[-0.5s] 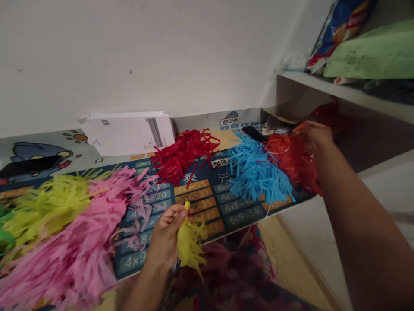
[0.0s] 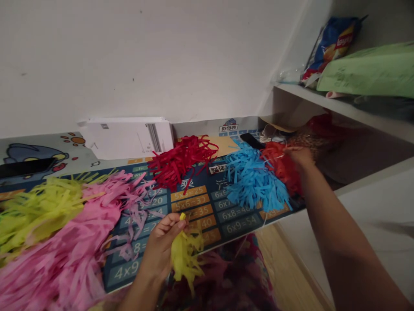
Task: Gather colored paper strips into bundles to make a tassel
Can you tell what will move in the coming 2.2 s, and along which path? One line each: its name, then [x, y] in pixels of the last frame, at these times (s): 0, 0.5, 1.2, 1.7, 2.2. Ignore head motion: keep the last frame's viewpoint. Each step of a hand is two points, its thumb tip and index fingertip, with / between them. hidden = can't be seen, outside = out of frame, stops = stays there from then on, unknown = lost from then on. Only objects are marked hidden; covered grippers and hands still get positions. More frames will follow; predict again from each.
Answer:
white string: [275, 168] [254, 171] [195, 219] [196, 223] [195, 218]
left hand: [189, 221]/[182, 220] [193, 215]/[190, 212] [174, 221]/[175, 221] [176, 221]/[175, 220] [182, 223]/[180, 224]
right hand: [282, 144]/[282, 147] [251, 182]/[253, 182] [187, 219]/[192, 221] [189, 222]/[191, 219] [192, 224]/[196, 222]

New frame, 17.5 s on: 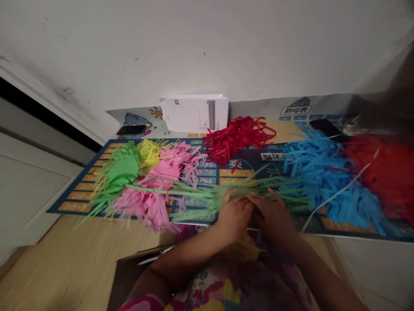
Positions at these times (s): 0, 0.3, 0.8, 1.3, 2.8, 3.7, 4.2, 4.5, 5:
green fringed paper sheet: [243, 192] [229, 192] [233, 198] [229, 194] [230, 192] [226, 189] [227, 188] [225, 187] [232, 189]
left hand: [250, 208]/[254, 207] [192, 195]/[203, 185] [221, 211]/[230, 206] [218, 190]/[215, 193] [221, 196]/[222, 195] [213, 189]/[211, 192] [225, 196]/[219, 193] [220, 191]/[219, 192] [218, 189]/[217, 191]
right hand: [255, 209]/[246, 202] [258, 204]/[252, 202] [250, 208]/[242, 207] [240, 187]/[242, 191] [239, 197]/[234, 191] [236, 183]/[243, 187] [233, 187]/[236, 191] [231, 190]/[232, 192] [245, 188]/[246, 190]

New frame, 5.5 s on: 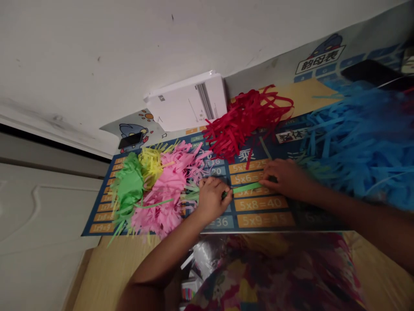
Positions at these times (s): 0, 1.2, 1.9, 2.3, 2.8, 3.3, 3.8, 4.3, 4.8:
green fringed paper sheet: [246, 187] [251, 188] [249, 188] [246, 186] [306, 272] [274, 271] [276, 237] [250, 241] [246, 239]
thin twist tie: [265, 148] [265, 148] [265, 148] [265, 148] hidden hidden hidden hidden [287, 118]
left hand: [230, 189]/[228, 193] [238, 195]/[239, 193] [235, 191]/[234, 190] [246, 192]/[245, 190] [270, 247]/[282, 247] [273, 239]/[278, 239] [275, 222]/[275, 221] [266, 213]/[260, 214] [248, 194]/[245, 198]
right hand: [260, 179]/[266, 181] [269, 185]/[268, 188] [264, 183]/[266, 183] [253, 187]/[255, 192] [279, 246]/[276, 237] [274, 236]/[276, 225] [279, 214]/[282, 219] [280, 177]/[278, 181] [289, 129]/[285, 132]

